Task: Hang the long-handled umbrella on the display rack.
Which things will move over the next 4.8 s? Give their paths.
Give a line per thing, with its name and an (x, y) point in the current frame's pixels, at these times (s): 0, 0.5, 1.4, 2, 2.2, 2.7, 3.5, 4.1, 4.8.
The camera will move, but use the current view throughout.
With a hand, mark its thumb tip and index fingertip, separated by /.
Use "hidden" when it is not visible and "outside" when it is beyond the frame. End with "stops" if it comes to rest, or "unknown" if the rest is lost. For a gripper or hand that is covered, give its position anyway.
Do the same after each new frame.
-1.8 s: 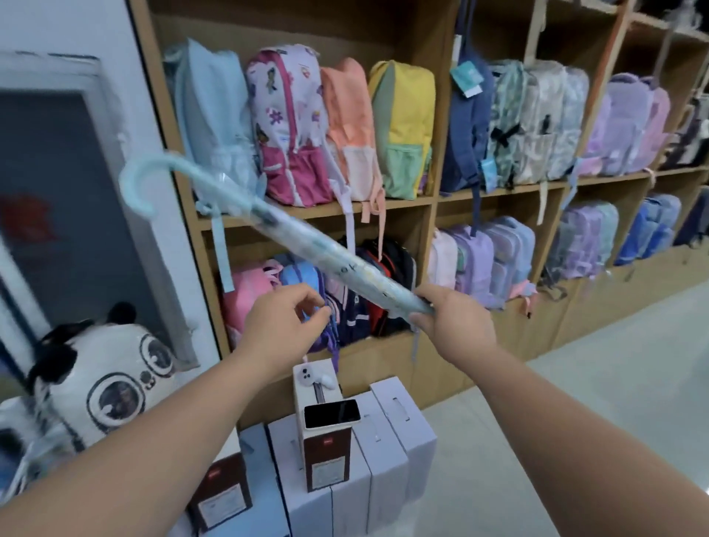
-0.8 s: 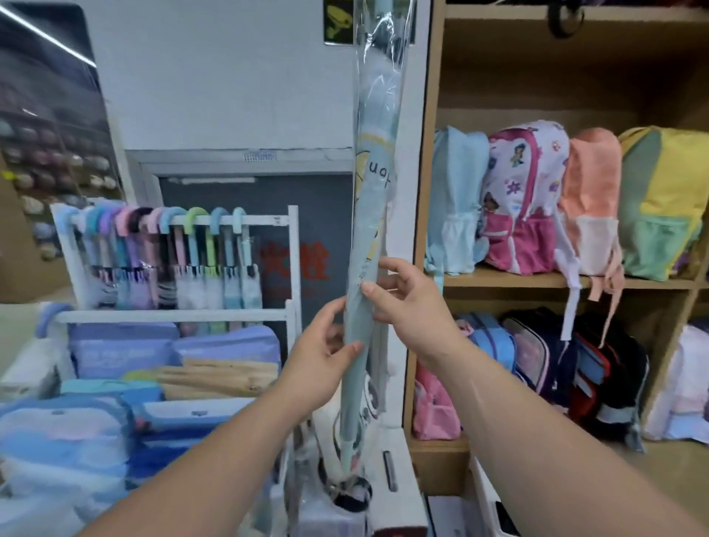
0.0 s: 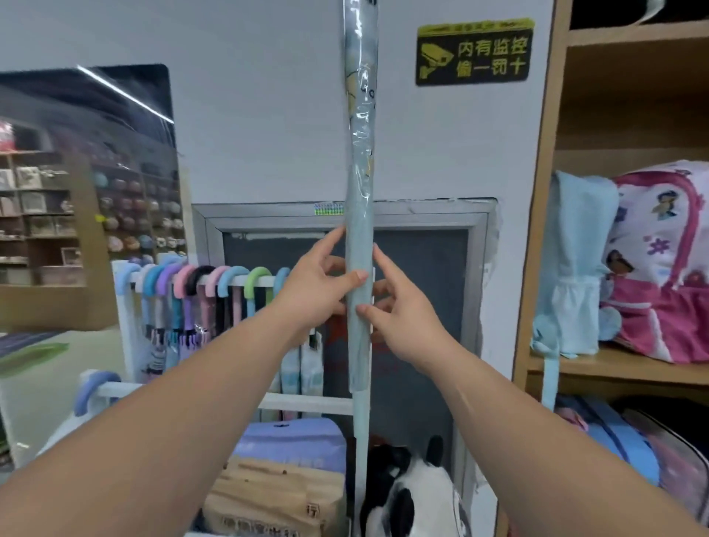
mint green long-handled umbrella in plastic sleeve: (360, 102) (331, 54) (308, 28) (321, 73) (321, 89) (325, 118) (327, 174) (335, 199) (335, 235)
left hand: (363, 274)/(351, 222) (337, 222)/(335, 166) (323, 175)/(314, 124) (325, 220)/(323, 181) (327, 226)/(325, 191) (327, 227)/(320, 188) (324, 237)/(321, 210) (331, 252)/(332, 228) (327, 252)/(330, 237)
right hand: (359, 304)/(371, 242) (337, 224)/(346, 171) (324, 173)/(332, 124) (329, 228)/(338, 176) (329, 238)/(340, 186) (329, 246)/(339, 200) (329, 250)/(339, 200) (334, 239)/(339, 215) (332, 236)/(335, 228)

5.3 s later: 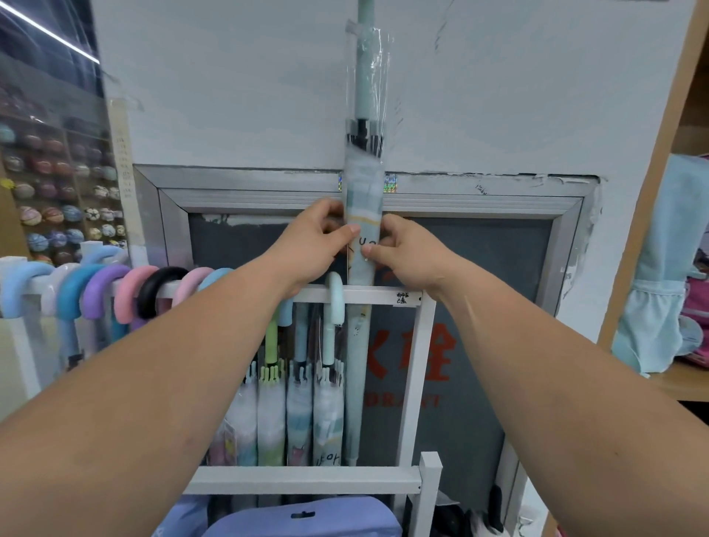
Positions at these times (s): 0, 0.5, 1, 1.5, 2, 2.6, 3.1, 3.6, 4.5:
mint green long-handled umbrella in plastic sleeve: (362, 250) (363, 311) (364, 325) (365, 344) (369, 434) (358, 451) (326, 464) (287, 464) outside
left hand: (353, 225)/(354, 211) (361, 268)/(354, 236) (329, 132)/(327, 132) (368, 147)/(361, 125) (392, 283)/(379, 248) (355, 325)/(353, 260) (340, 319)/(329, 277) (307, 323)/(318, 260) outside
right hand: (364, 246)/(361, 234) (363, 240)/(368, 237) (362, 267)/(368, 259) (370, 269)/(374, 260) (378, 256)/(372, 239) (361, 316)/(363, 276) (342, 301)/(351, 270) (323, 305)/(332, 267) outside

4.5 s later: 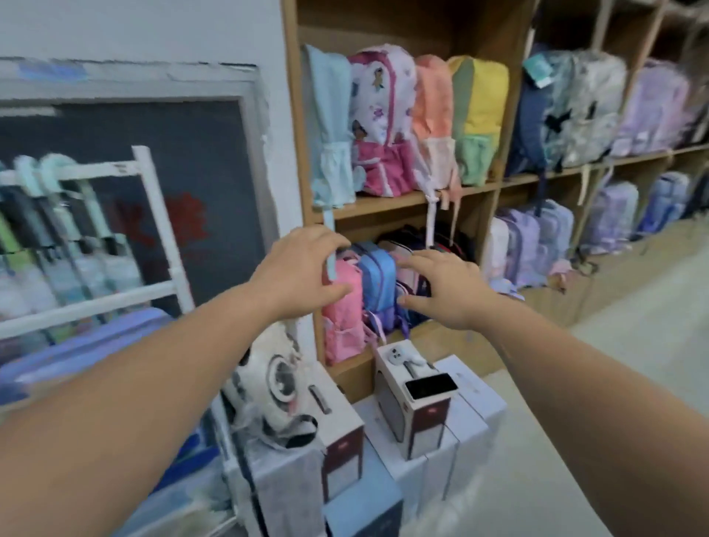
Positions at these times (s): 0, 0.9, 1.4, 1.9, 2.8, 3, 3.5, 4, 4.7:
periwinkle blue long-handled umbrella in plastic sleeve: hidden outside outside outside outside (559, 533) (663, 503) outside (632, 321)
left hand: (350, 290)/(343, 249) (477, 406)/(469, 379) (475, 479)/(471, 455) outside/(472, 522) outside (536, 534)/(539, 529) (624, 514)/(619, 501) (665, 404)/(658, 385) (543, 341)/(507, 280)
right hand: (395, 300)/(396, 261) (526, 415)/(522, 392) (506, 490)/(504, 469) outside/(492, 531) outside outside (677, 530)/(687, 532) outside (563, 363)/(558, 350)

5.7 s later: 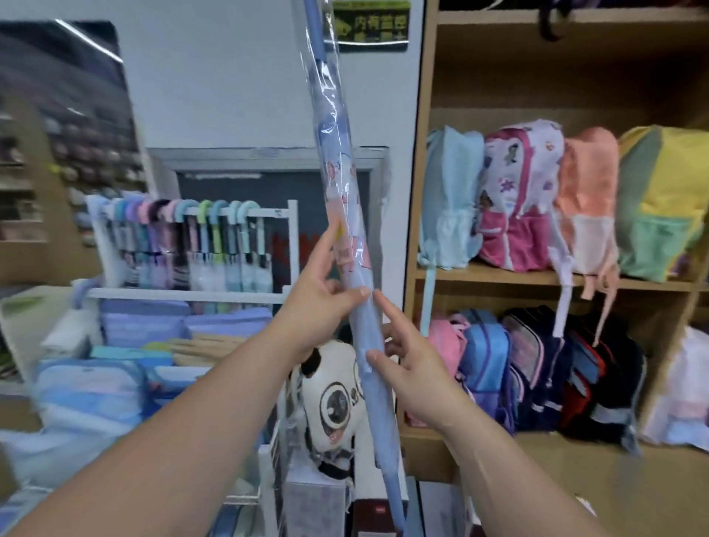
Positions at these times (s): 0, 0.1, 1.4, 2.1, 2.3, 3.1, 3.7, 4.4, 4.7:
periwinkle blue long-handled umbrella in plastic sleeve: (348, 227) (331, 214) (237, 72) (245, 30) (241, 33) (265, 80) (269, 102) (267, 140) (267, 163)
left hand: (365, 289)/(341, 219) (346, 289)/(324, 223) (258, 186)/(248, 143) (264, 144)/(256, 102) (265, 141)/(254, 101) (272, 164)/(272, 136) (279, 151)/(267, 113) (276, 181)/(268, 149) (271, 153)/(262, 129)
right hand: (369, 347)/(376, 289) (352, 328)/(360, 272) (261, 196)/(264, 151) (263, 142)/(266, 99) (265, 138)/(266, 99) (277, 170)/(281, 130) (279, 190)/(284, 150) (275, 163)/(278, 128) (276, 186)/(278, 148)

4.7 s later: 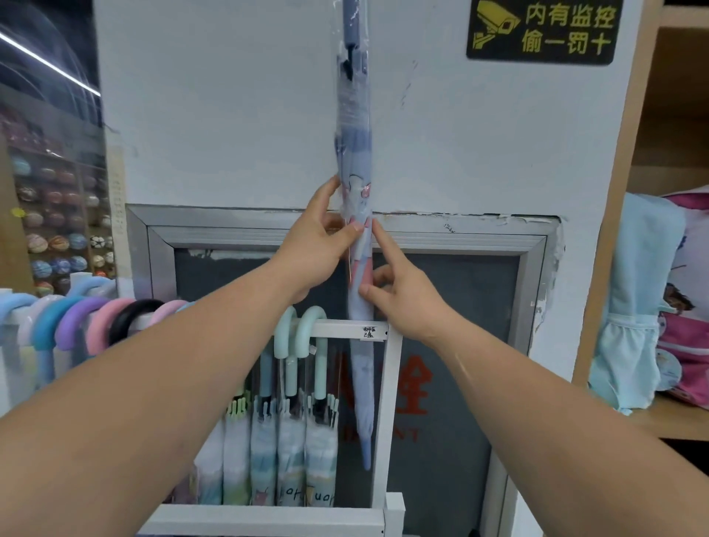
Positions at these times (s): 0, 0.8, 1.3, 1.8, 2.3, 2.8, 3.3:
periwinkle blue long-handled umbrella in plastic sleeve: (359, 241) (365, 313) (360, 366) (364, 405) (362, 412) (350, 475) (356, 495)
left hand: (363, 221)/(345, 178) (364, 262)/(357, 221) (364, 279)/(359, 230) (369, 205)/(348, 173) (390, 218)/(376, 175) (365, 329)/(366, 288) (369, 363)/(365, 317)
right hand: (364, 281)/(375, 213) (365, 267)/(382, 213) (372, 260)/(374, 229) (356, 309)/(358, 286) (362, 313)/(359, 292) (371, 294)/(366, 281) (367, 328)/(362, 306)

